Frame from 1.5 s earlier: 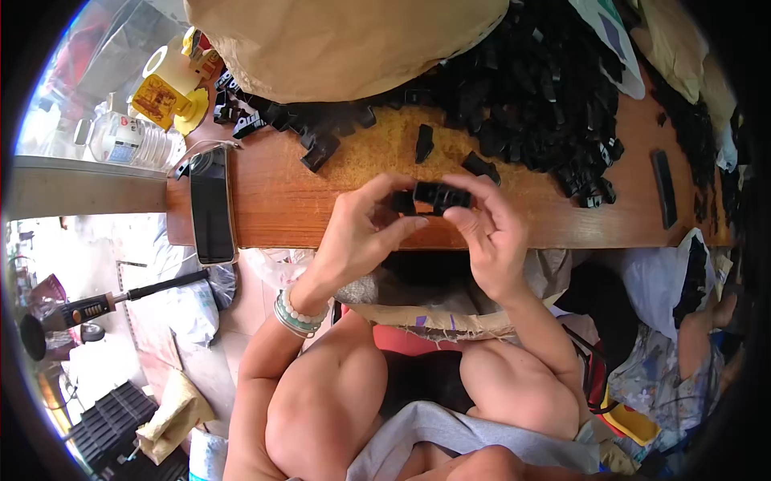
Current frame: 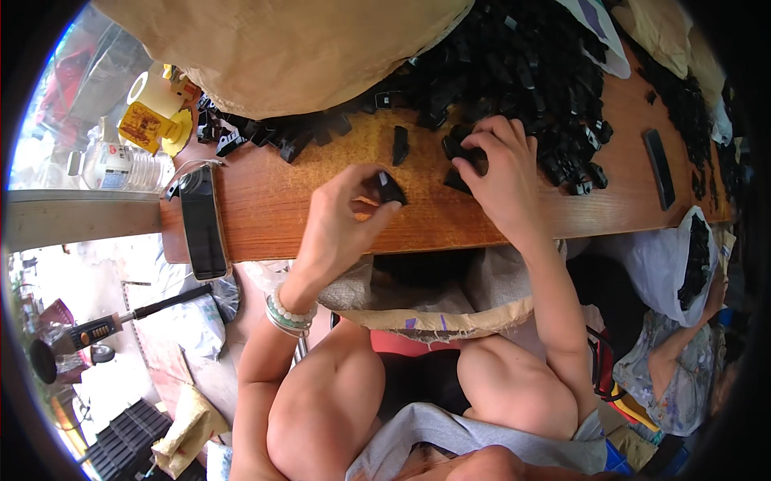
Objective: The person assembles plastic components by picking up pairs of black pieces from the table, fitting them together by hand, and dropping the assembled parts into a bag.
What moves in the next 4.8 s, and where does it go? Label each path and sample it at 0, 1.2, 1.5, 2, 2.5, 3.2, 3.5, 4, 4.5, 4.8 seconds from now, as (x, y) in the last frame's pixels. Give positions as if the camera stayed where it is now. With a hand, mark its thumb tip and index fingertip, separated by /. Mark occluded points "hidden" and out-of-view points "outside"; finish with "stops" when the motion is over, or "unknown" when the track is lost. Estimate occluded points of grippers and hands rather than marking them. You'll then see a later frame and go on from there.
black plastic frame: (388, 189) (435, 217) hidden hidden hidden hidden hidden hidden hidden hidden
black plastic piece: (465, 152) (451, 211) hidden hidden hidden hidden hidden hidden hidden hidden
black plastic frame: (458, 180) (458, 180) (471, 184) (437, 190) (421, 194) hidden hidden hidden hidden hidden
black plastic insert: hidden (478, 136) (478, 136) (472, 149) (435, 187) hidden hidden hidden hidden hidden
black plastic insert: (400, 144) (400, 144) (400, 144) (400, 144) (400, 144) (400, 144) (400, 148) (439, 171) (422, 189) (428, 202)
black plastic frame: (295, 144) (295, 144) (295, 144) (295, 144) (295, 144) (297, 142) (354, 161) (364, 183) (411, 202) (415, 209)
left hand: (389, 202)/(377, 170) (444, 226)/(437, 189) (446, 187)/(446, 172) (426, 193)/(441, 169) (435, 203)/(435, 184) (304, 146)/(293, 131) (355, 176)/(353, 162) (385, 202)/(377, 171) (415, 211)/(420, 185) (422, 217)/(425, 183)
right hand: (461, 159)/(467, 149) (450, 226)/(445, 202) (490, 216)/(489, 207) (475, 154)/(470, 132) (452, 200)/(452, 185) (446, 206)/(437, 194) (428, 162)/(402, 130) (438, 191)/(448, 168) (436, 207)/(442, 191) (439, 210)/(439, 177)

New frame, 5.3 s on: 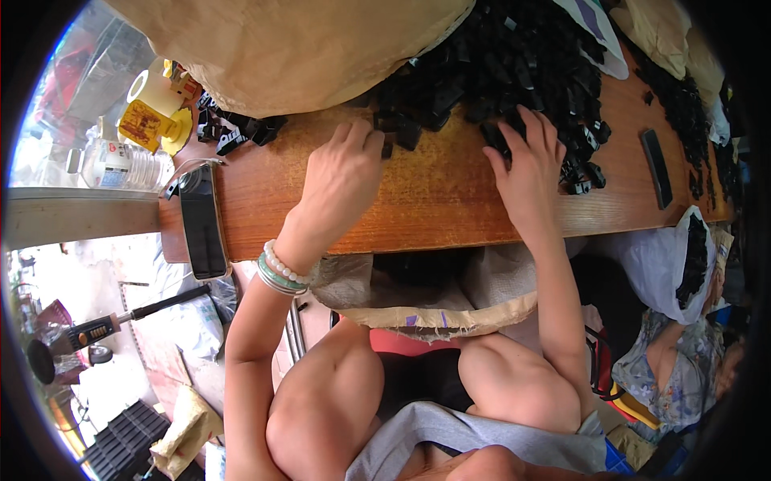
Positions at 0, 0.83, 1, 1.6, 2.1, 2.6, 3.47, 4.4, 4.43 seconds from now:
black plastic frame: (383, 148) (425, 200) (422, 193) hidden hidden hidden hidden hidden hidden
black plastic insert: (494, 137) (441, 189) (445, 191) hidden hidden hidden hidden hidden hidden
black plastic frame: (407, 136) (407, 136) (407, 136) (409, 138) (379, 173) (397, 181) (397, 203) hidden hidden
black plastic insert: hidden (512, 144) (512, 144) (509, 142) (475, 162) (435, 184) (427, 207) hidden hidden
left hand: (377, 157)/(377, 132) (437, 208)/(421, 178) (433, 208)/(419, 178) (415, 158)/(399, 127) (382, 182)/(378, 163) (393, 189)/(401, 173) (397, 201)/(397, 180) (404, 159)/(389, 102) (407, 158)/(392, 101)
right hand: (490, 147)/(500, 129) (450, 198)/(447, 177) (443, 205)/(439, 179) (506, 154)/(517, 142) (459, 184)/(442, 151) (415, 195)/(418, 170) (415, 218)/(418, 188) (454, 129)/(464, 92) (447, 123)/(459, 83)

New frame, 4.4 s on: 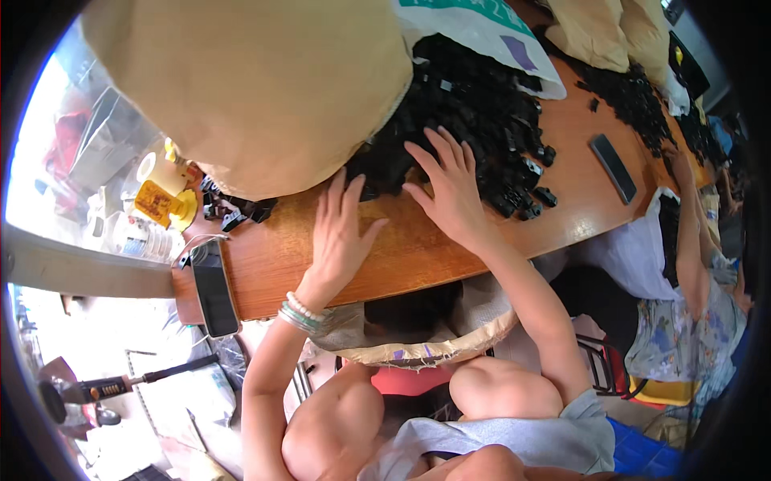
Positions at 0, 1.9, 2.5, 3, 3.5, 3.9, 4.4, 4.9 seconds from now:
black plastic frame: hidden (383, 250) (406, 268) (415, 278) hidden hidden hidden hidden
black plastic insert: hidden (468, 220) (416, 261) (430, 271) hidden hidden hidden hidden
black plastic insert: hidden hidden hidden hidden (478, 213) (460, 230) (421, 255) (426, 266)
left hand: (380, 220)/(360, 174) (395, 259)/(381, 234) (418, 277)/(414, 256) (426, 294)/(413, 252) (403, 273)/(411, 258) (411, 278)/(405, 249) (414, 274)/(413, 254) (417, 276)/(414, 252)
right hand: (408, 184)/(411, 149) (458, 228)/(460, 209) (427, 275)/(426, 251) (429, 281)/(424, 261) (485, 221)/(489, 208) (464, 244)/(466, 229) (437, 265)/(436, 253) (427, 281)/(425, 258)

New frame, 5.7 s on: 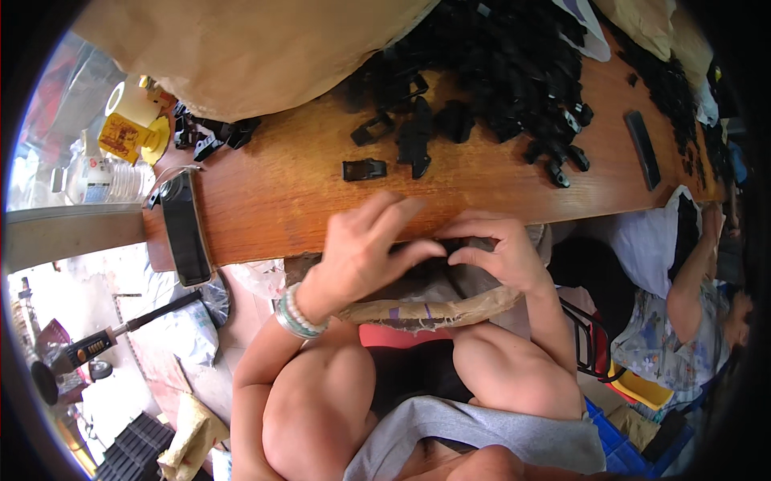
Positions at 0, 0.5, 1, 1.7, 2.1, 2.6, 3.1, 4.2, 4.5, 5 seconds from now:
black plastic frame: (364, 170) (368, 174) (420, 207) (420, 217) hidden hidden hidden hidden hidden hidden
black plastic insert: (534, 150) (521, 176) (479, 177) (433, 211) hidden hidden hidden hidden hidden hidden
black plastic frame: (372, 129) (372, 129) (372, 129) (372, 129) (370, 128) (381, 170) (424, 210) hidden hidden hidden
black plastic insert: hidden hidden hidden hidden hidden (528, 144) (438, 203) hidden hidden hidden
black plastic frame: hidden hidden hidden hidden hidden hidden (403, 141) (375, 140) (425, 197) (432, 205)
black plastic insert: hidden hidden hidden hidden hidden hidden hidden (518, 145) (450, 196) (446, 199)
left hand: (422, 236)/(417, 199) (360, 187)/(360, 158) (413, 220)/(407, 191) (429, 232)/(420, 198) (387, 139)/(366, 119) (401, 181)/(387, 151) (435, 222)/(428, 193) (380, 153)/(368, 157) (434, 212)/(425, 180) (439, 217)/(441, 173)
right hand: (453, 244)/(443, 227) (524, 184)/(523, 166) (487, 198)/(487, 180) (443, 221)/(443, 190) (482, 191)/(474, 179) (516, 151)/(523, 132) (451, 220)/(453, 207) (510, 159)/(518, 140) (454, 213)/(459, 189) (451, 216)/(452, 175)

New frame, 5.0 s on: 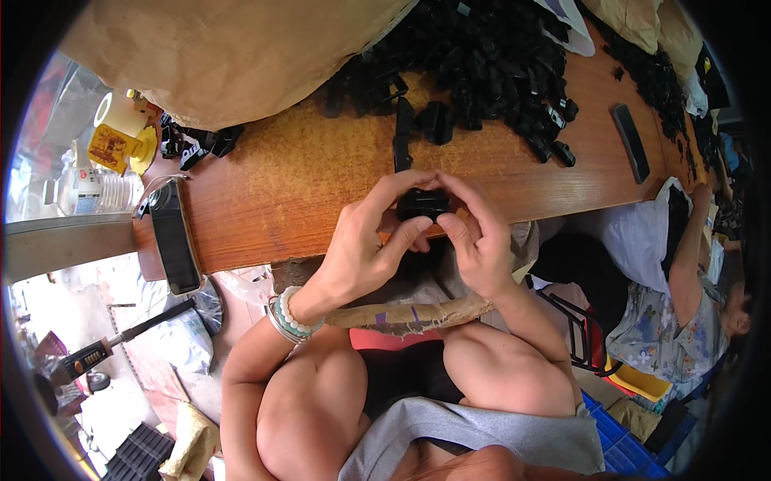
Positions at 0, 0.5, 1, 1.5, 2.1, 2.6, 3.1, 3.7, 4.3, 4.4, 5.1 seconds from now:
black plastic insert: (430, 201) (443, 209) hidden hidden hidden hidden hidden hidden hidden hidden hidden
black plastic frame: (401, 154) (401, 154) (399, 153) (408, 195) (417, 208) (407, 213) hidden hidden hidden hidden hidden
black plastic insert: hidden hidden (468, 102) (485, 149) (486, 169) (427, 212) hidden hidden hidden hidden hidden
black plastic frame: hidden hidden hidden (419, 144) (419, 144) (419, 144) (419, 144) (387, 151) (382, 187) (402, 197) (413, 209)
black plastic insert: hidden hidden hidden hidden (496, 140) (496, 140) (496, 140) (482, 148) (455, 176) (448, 181) (430, 209)
left hand: (424, 219)/(424, 175) (435, 223)/(422, 182) (407, 168)/(388, 165) (405, 211)/(390, 180) (415, 225)/(407, 193) (422, 227)/(415, 202) (411, 152)/(395, 137) (384, 173)/(372, 165) (366, 191)/(380, 161) (394, 220)/(396, 184) (421, 221)/(413, 187)
right hand: (436, 218)/(436, 176) (453, 207)/(449, 190) (481, 134)/(457, 104) (476, 173)/(484, 146) (485, 182)/(498, 166) (430, 220)/(428, 199) (441, 211)/(441, 185) (476, 162)/(481, 138) (466, 183)/(457, 163) (458, 193)/(451, 172) (428, 223)/(429, 200)

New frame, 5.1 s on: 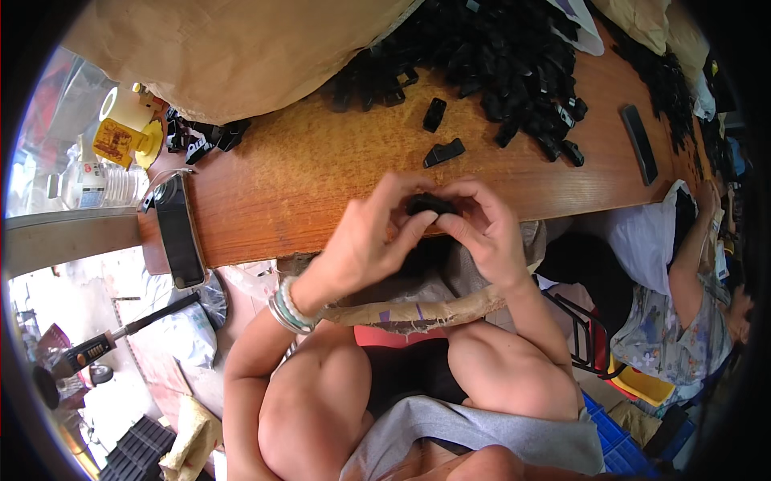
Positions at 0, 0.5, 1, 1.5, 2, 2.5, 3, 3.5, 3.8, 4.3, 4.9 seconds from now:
black plastic frame: (443, 153) (443, 153) (443, 153) (443, 153) (443, 153) (443, 153) (429, 184) (426, 201) (426, 198) (430, 204) hidden
black plastic frame: hidden hidden (386, 155) (401, 187) (409, 196) (438, 235) hidden hidden hidden hidden hidden
black plastic insert: hidden hidden hidden (467, 125) (429, 194) (473, 237) hidden hidden hidden hidden hidden
black plastic insert: hidden hidden hidden hidden (505, 143) (505, 143) (503, 152) (449, 198) (440, 192) (448, 200) hidden
left hand: (428, 218)/(421, 183) (420, 98)/(416, 64) (388, 170)/(387, 138) (411, 204)/(406, 173) (421, 203)/(419, 184) (440, 242)/(434, 199) (426, 192)/(437, 181) (421, 206)/(427, 187) (430, 205)/(431, 184) (443, 216)/(430, 179) (405, 195)/(411, 137)
right hand: (436, 219)/(437, 196) (477, 100)/(477, 74) (481, 137)/(454, 111) (465, 134)/(461, 112) (438, 209)/(433, 182) (453, 243)/(442, 226) (498, 169)/(501, 155) (462, 210)/(464, 190) (457, 206)/(457, 188) (446, 213)/(444, 185) (497, 36)/(509, 20)

